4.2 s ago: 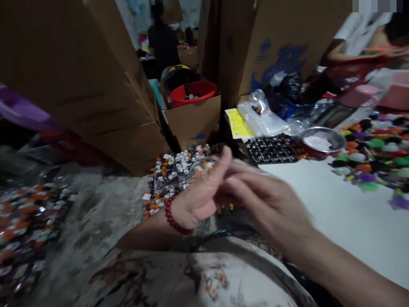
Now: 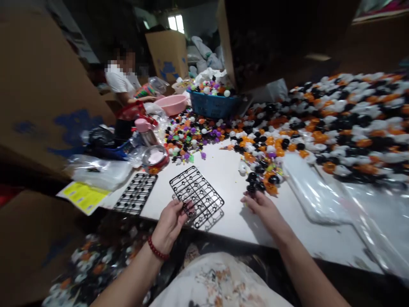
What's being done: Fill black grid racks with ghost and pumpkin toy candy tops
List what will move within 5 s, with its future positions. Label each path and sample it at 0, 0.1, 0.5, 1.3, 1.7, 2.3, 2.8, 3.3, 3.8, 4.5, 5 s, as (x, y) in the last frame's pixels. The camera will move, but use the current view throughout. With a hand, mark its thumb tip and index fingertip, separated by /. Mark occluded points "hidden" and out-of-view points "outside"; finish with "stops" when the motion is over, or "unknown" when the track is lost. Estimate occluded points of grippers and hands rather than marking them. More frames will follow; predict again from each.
black grid rack: (196, 195) (210, 205) (231, 209) (231, 203) (232, 205) (231, 203) (234, 199) (233, 204) (234, 204) (235, 202) (235, 200)
black candy toy: (252, 184) (251, 186) (238, 189) (218, 196) (220, 198) (209, 199) (205, 199) (205, 198) stops
white ghost candy toy: (243, 168) (243, 168) (243, 168) (243, 168) (243, 168) (243, 168) (243, 168) (238, 167) (215, 182) (213, 186) (208, 188)
left hand: (184, 203)/(181, 204) (202, 214)/(198, 214) (216, 220)/(219, 211) (214, 221)/(218, 210) (216, 226)/(219, 219) (215, 226)/(218, 221) (215, 223)/(219, 217) (214, 223)/(219, 213) (205, 208)/(203, 206) (207, 205)/(206, 205) (208, 204)/(207, 203)
right hand: (244, 195)/(243, 198) (245, 198)/(243, 196) (235, 204)/(236, 203) (226, 206)/(227, 207) (211, 206)/(212, 206) (206, 208)/(208, 209) (209, 205)/(207, 204) (243, 163)/(241, 163) (209, 195)/(209, 194) (208, 195)/(208, 193) (212, 197)/(208, 196)

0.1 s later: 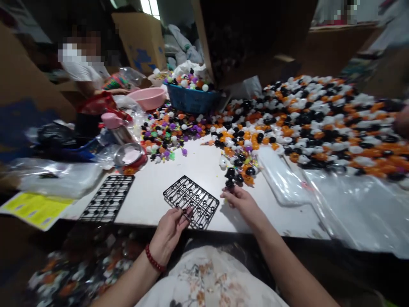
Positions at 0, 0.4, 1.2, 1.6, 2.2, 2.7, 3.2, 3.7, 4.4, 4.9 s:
black grid rack: (191, 202) (212, 204) (212, 198) (213, 200) (212, 198) (215, 194) (214, 199) (216, 198) (216, 196) (217, 195)
black candy toy: (230, 180) (219, 183) (200, 192) (202, 194) (192, 196) (187, 197) (187, 196) stops
white ghost candy toy: (224, 162) (224, 162) (224, 162) (224, 162) (224, 162) (224, 162) (219, 162) (196, 179) (195, 183) (190, 185)
left hand: (185, 212)/(180, 212) (198, 216)/(201, 207) (197, 217)/(201, 206) (199, 222)/(201, 215) (198, 222)/(201, 217) (198, 219)/(201, 213) (197, 219)/(202, 209) (187, 205)/(186, 204) (189, 202)/(188, 202) (190, 202)/(190, 201)
right hand: (225, 192)/(223, 190) (216, 198)/(217, 198) (208, 202)/(209, 202) (193, 203)/(195, 203) (188, 206)/(190, 206) (192, 203)/(189, 201) (224, 158)/(222, 158) (191, 193)/(191, 191) (190, 192)/(190, 191) (194, 194)/(190, 193)

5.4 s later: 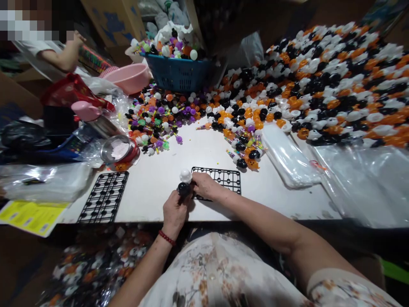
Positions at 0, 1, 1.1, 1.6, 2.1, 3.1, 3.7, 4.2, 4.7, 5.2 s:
black candy toy: (242, 164) (237, 163) (219, 161) (198, 156) (193, 162) hidden (189, 167) stops
black candy toy: hidden hidden hidden hidden hidden hidden (198, 153) (192, 157) stops
left hand: (190, 195)/(189, 192) (190, 194)/(188, 191) (190, 195)/(188, 191) (189, 199)/(187, 198) (176, 179)/(184, 164) (192, 178)/(198, 160) (191, 176)/(193, 157) (191, 172)/(192, 153) (213, 209)/(219, 181) (210, 216)/(216, 202)
right hand: (192, 187)/(190, 188) (235, 154)/(230, 155) (231, 153)/(229, 154) (206, 171)/(204, 174) (189, 175)/(188, 174) (265, 154)/(258, 147) (193, 165)/(193, 164) (194, 168)/(190, 166) (211, 162)/(204, 157) (243, 168)/(235, 156)

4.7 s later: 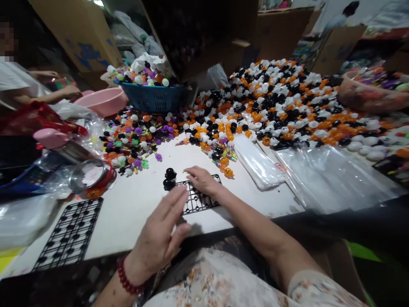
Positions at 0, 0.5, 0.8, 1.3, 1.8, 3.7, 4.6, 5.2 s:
black grid rack: (198, 194) (198, 194) (198, 194) (198, 197) (199, 196) (190, 201) (193, 195) (193, 195)
black candy toy: (168, 210) (168, 210) (168, 210) (173, 211) (174, 210) (159, 220) hidden hidden
white ghost candy toy: (166, 196) (166, 196) (166, 196) (169, 198) (169, 197) (156, 206) hidden hidden
black candy toy: (169, 184) (169, 184) (169, 184) (169, 186) (169, 186) (157, 193) (158, 190) (158, 187)
black candy toy: (171, 174) (171, 174) (171, 174) (170, 175) (171, 174) (160, 181) stops
orange pumpkin candy toy: hidden (219, 174) (213, 169) (193, 198) (193, 195) (172, 216) (177, 211) (177, 211)
orange pumpkin candy toy: hidden hidden hidden hidden hidden hidden (183, 181) (175, 195)
left hand: (188, 222)/(191, 195) (194, 232)/(197, 216) (173, 230)/(176, 229) (176, 217)/(177, 218) (177, 215)/(176, 220) (158, 227)/(157, 220) (156, 208)/(161, 194) (172, 214)/(175, 193)
right hand: (190, 177)/(184, 172) (221, 178)/(213, 168) (215, 172)/(212, 166) (184, 209)/(187, 204) (186, 209)/(186, 208) (221, 154)/(221, 156) (183, 195)/(184, 195) (178, 205)/(174, 202)

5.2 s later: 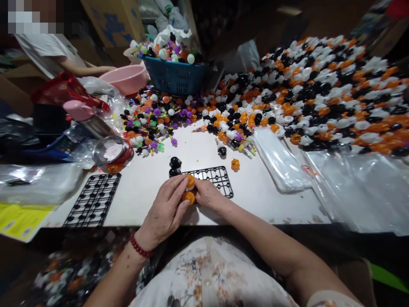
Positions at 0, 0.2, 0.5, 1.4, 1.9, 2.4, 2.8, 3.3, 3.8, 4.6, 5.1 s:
black candy toy: hidden hidden hidden (222, 151) (193, 171) (191, 172) stops
black candy toy: (222, 152) (222, 152) (222, 152) (222, 152) (222, 152) (222, 152) (216, 153) (202, 152) (195, 161) (191, 169) (188, 166)
left hand: (186, 200)/(192, 180) (191, 200)/(194, 177) (192, 198)/(197, 179) (194, 197)/(194, 175) (191, 195)/(192, 171) (192, 188)/(194, 169) (192, 187)/(193, 168) (189, 189)/(191, 167) (190, 188)/(192, 166) (188, 169)/(194, 156) unknown
right hand: (191, 191)/(186, 188) (192, 191)/(188, 190) (194, 189)/(191, 188) (210, 166)/(210, 166) (191, 180)/(189, 181) (197, 174)/(191, 172) (221, 155)/(216, 150) (210, 155)/(210, 151) (189, 171)/(189, 168) (191, 173)/(189, 172) (212, 153)/(214, 144)

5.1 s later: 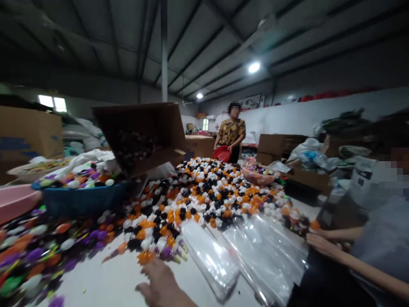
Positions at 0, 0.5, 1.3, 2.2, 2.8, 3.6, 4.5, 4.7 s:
white ghost candy toy with purple collar: hidden (162, 257) outside outside outside outside outside outside
right hand: (134, 294)/(138, 275) (164, 271)/(160, 273) outside outside (161, 266)/(160, 263) outside (137, 302)/(133, 296) (161, 261)/(160, 257)

